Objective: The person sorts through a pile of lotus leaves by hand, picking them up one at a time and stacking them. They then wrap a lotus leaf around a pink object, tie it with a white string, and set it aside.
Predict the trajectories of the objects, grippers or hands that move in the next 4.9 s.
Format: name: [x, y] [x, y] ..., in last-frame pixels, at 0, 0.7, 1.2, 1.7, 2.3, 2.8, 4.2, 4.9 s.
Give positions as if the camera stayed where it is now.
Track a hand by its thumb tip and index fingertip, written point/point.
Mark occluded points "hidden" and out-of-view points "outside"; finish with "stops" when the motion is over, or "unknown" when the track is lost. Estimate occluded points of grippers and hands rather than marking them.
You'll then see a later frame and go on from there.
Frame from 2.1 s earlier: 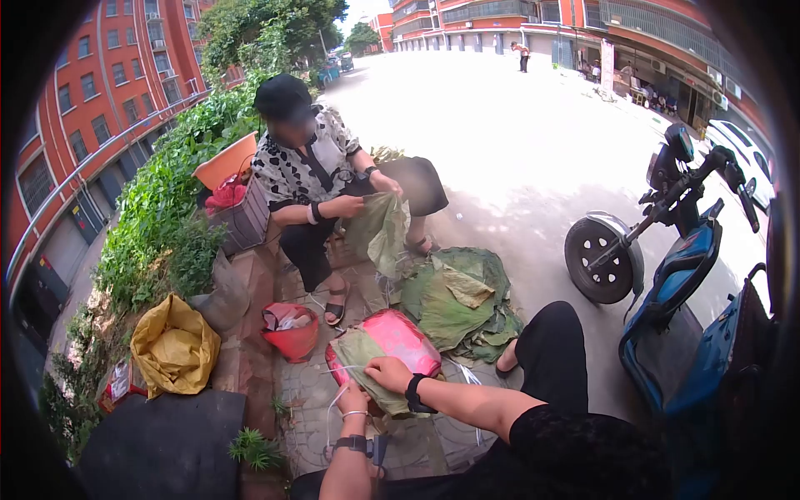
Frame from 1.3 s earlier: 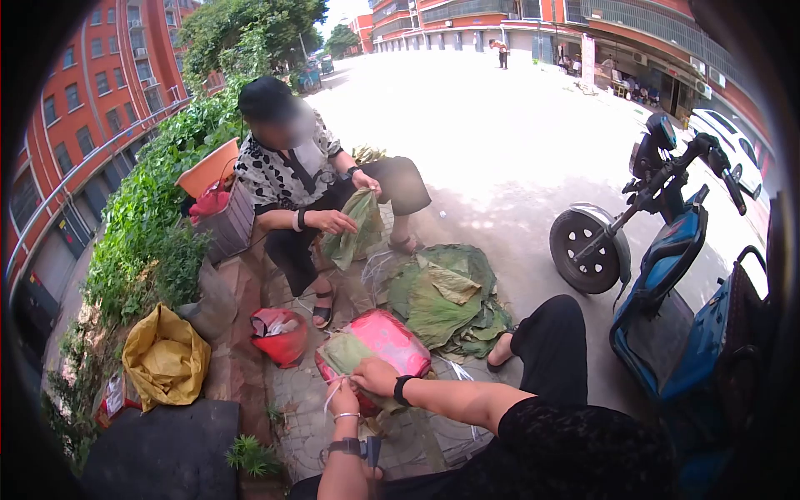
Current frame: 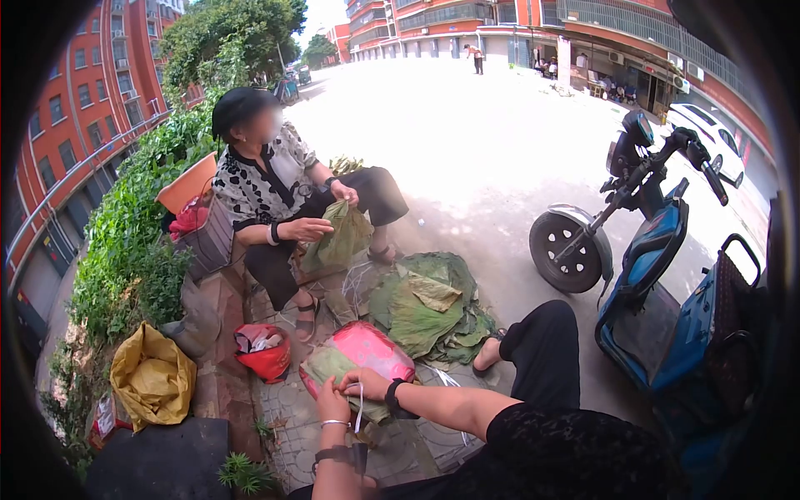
white string: [359, 397] [370, 386] [371, 386] [357, 381] [325, 374] [326, 382] [339, 394] [337, 395]
left hand: [336, 391]/[333, 377] [334, 387]/[328, 377] [337, 387]/[327, 377] [342, 400]/[324, 378] [345, 400]/[325, 381] [342, 394]/[331, 387] [317, 389]/[331, 398] [323, 385]/[337, 393]
right hand: [345, 392]/[342, 388] [348, 386]/[346, 382] [347, 384]/[345, 381] [350, 376]/[353, 373] [348, 390]/[353, 386] [339, 391]/[337, 387] [343, 382]/[339, 386] [342, 385]/[340, 380]

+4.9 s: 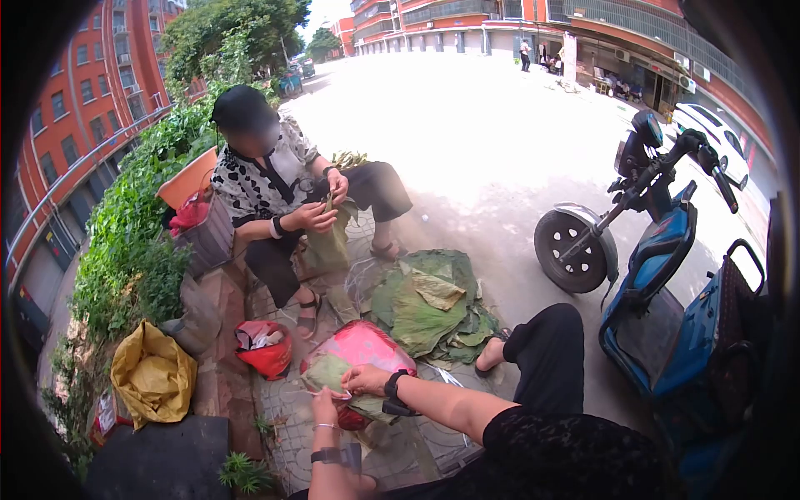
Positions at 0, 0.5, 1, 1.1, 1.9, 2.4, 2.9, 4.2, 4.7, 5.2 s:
left hand: [323, 386]/[337, 394] [335, 385]/[336, 383] [345, 391]/[340, 382] [344, 392]/[341, 382] [348, 390]/[343, 384] [346, 388]/[341, 378] [343, 394]/[335, 379] [329, 394]/[325, 383] [329, 395]/[322, 381] [323, 393]/[315, 378]
right hand: [342, 386]/[340, 382] [345, 391]/[342, 382] [343, 392]/[340, 386] [343, 391]/[341, 387] [344, 387]/[344, 386] [347, 392]/[341, 384] [352, 391]/[352, 386] [360, 399]/[358, 393] stops

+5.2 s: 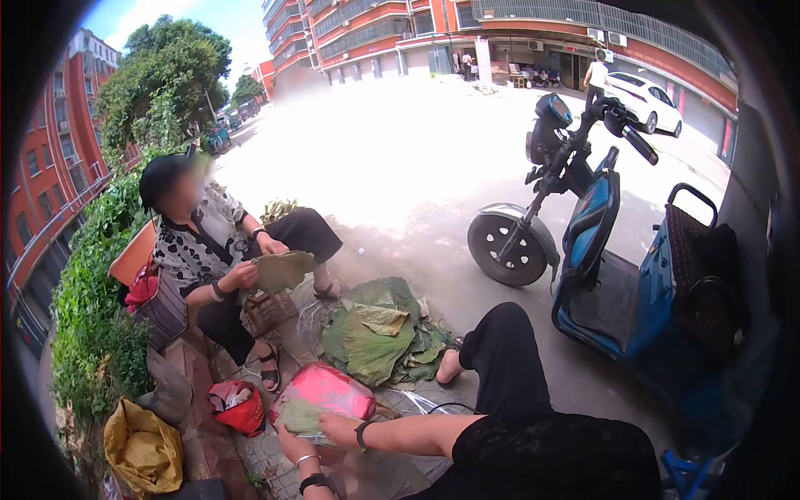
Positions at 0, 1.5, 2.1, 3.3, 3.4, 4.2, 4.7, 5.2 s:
folded pale green lotus leaf bundle: [309, 420] [338, 422] [339, 383] [291, 355] stops
white string: [311, 434] [323, 431] [308, 397] hidden hidden hidden hidden hidden
white string: hidden hidden hidden [400, 419] [408, 420] [428, 415] [432, 425] [419, 442]
left hand: [294, 435]/[282, 423] [298, 424]/[303, 417] [293, 428]/[303, 423] [321, 435]/[313, 429] [332, 440]/[319, 431] [370, 451]/[337, 434] [392, 452]/[367, 444] [419, 447]/[403, 443]
right hand: [327, 434]/[324, 431] [350, 438]/[344, 438] [355, 410]/[350, 406] [387, 411]/[386, 410] [403, 413]/[402, 413] [421, 432]/[418, 432] [430, 444]/[424, 440] [429, 439]/[425, 435]

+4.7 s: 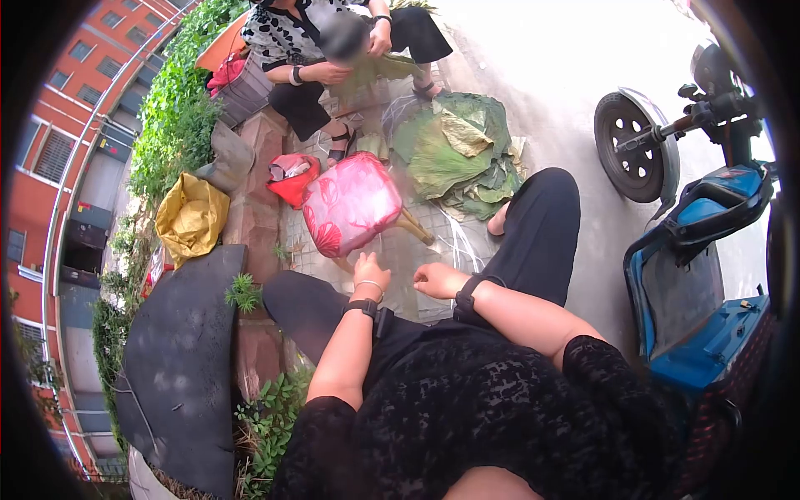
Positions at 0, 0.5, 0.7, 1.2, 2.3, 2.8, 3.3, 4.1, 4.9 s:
white string: [431, 269] [414, 278] [408, 273] [370, 171] [318, 155] [304, 157] [302, 160] hidden hidden
stack of large green lotus leaves: [379, 72] [379, 72] [379, 72] [379, 72] [379, 72] [379, 72] [415, 88] [399, 138] [348, 200]
left hand: [388, 273]/[372, 252] [414, 283]/[405, 270] [406, 279]/[400, 266] [368, 195]/[368, 185] [392, 199]/[388, 194] [379, 196]/[378, 194] [374, 194]/[372, 191] [337, 191]/[312, 155] [329, 232]/[325, 227]
right hand: [415, 287]/[416, 279] [419, 281]/[421, 274] [413, 275]/[413, 267] [376, 159]/[375, 155] [359, 111]/[371, 111] [356, 85]/[387, 68] [385, 74]/[390, 70] [358, 167]/[351, 156] [358, 230]/[358, 222]

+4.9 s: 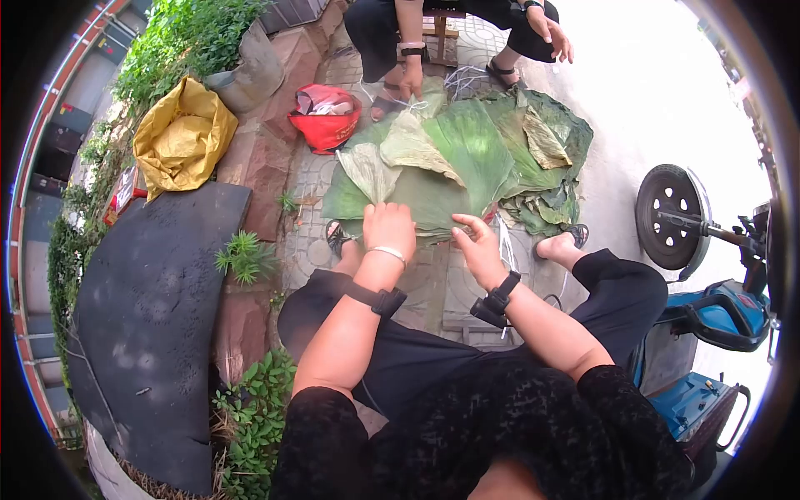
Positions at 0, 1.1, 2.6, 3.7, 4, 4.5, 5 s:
stack of large green lotus leaves: [419, 175] [413, 175] [436, 169] stops
left hand: [415, 224]/[409, 214] [422, 211]/[423, 194] [436, 230]/[432, 183] [452, 195]/[443, 184] [422, 172]/[431, 178] [418, 176]/[426, 179] [415, 176]/[423, 178]
right hand: [453, 232]/[451, 220] [461, 240]/[457, 226] [471, 191]/[486, 161] [469, 176]/[469, 170] [443, 201]/[436, 194] [500, 182]/[514, 175] [475, 164]/[478, 156]

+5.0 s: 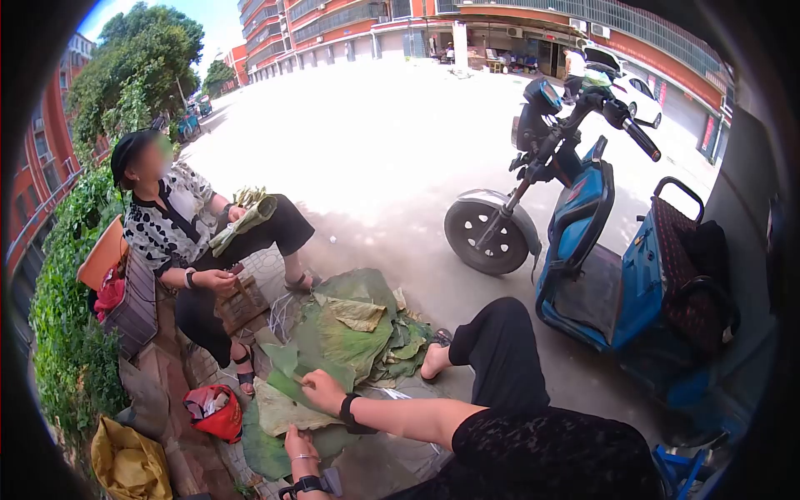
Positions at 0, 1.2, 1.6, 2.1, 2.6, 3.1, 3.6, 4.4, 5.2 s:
right hand: [307, 390]/[306, 383] [335, 447]/[311, 432] stops

